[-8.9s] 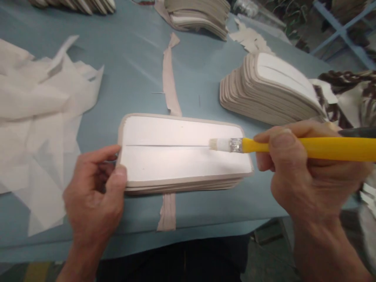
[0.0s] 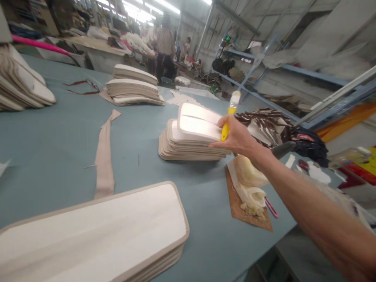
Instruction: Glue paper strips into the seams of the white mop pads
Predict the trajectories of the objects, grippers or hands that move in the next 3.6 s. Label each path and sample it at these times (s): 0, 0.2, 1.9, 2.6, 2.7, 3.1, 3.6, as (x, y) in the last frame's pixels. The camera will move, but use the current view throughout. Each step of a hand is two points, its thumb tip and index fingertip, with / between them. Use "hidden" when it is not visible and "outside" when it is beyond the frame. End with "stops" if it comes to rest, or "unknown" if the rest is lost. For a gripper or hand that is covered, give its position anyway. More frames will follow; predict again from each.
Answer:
yellow-handled glue brush: (230, 116) (227, 127) outside (95, 251) (127, 236) (198, 204) (162, 222)
white mop pad with beige edging: (203, 122) (194, 138) (93, 246) stops
right hand: (207, 146)/(220, 127) (194, 177)/(210, 144) outside (66, 254)/(82, 258) (103, 237)/(118, 240) (185, 201)/(187, 205) (143, 215)/(154, 222)

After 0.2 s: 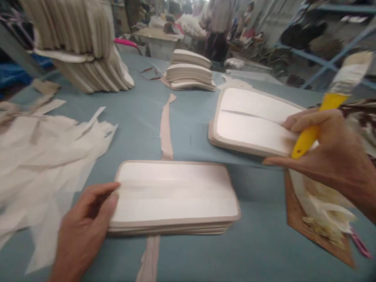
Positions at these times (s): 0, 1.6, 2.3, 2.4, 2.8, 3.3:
yellow-handled glue brush: (327, 107) (126, 195) (179, 190) (200, 189) (259, 187) (224, 190)
white mop pad with beige edging: (261, 121) (161, 191) stops
left hand: (112, 198)/(112, 193) (109, 211)/(111, 196) (112, 208)/(110, 190) unknown
right hand: (256, 161)/(282, 130) (121, 178)/(124, 194) (162, 185)/(167, 193) (183, 183)/(187, 191) (244, 180)/(242, 186) (205, 180)/(212, 189)

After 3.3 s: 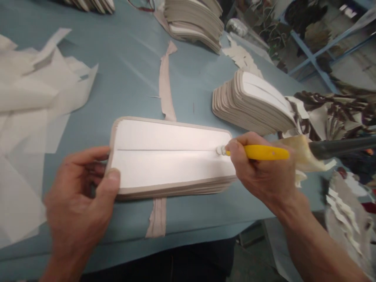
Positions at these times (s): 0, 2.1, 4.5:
yellow-handled glue brush: (250, 152) (228, 147) (207, 244)
left hand: (114, 169)/(104, 150) (115, 170)/(96, 149) unknown
right hand: (230, 142)/(232, 152) (220, 142)/(220, 154) (175, 241)/(157, 250)

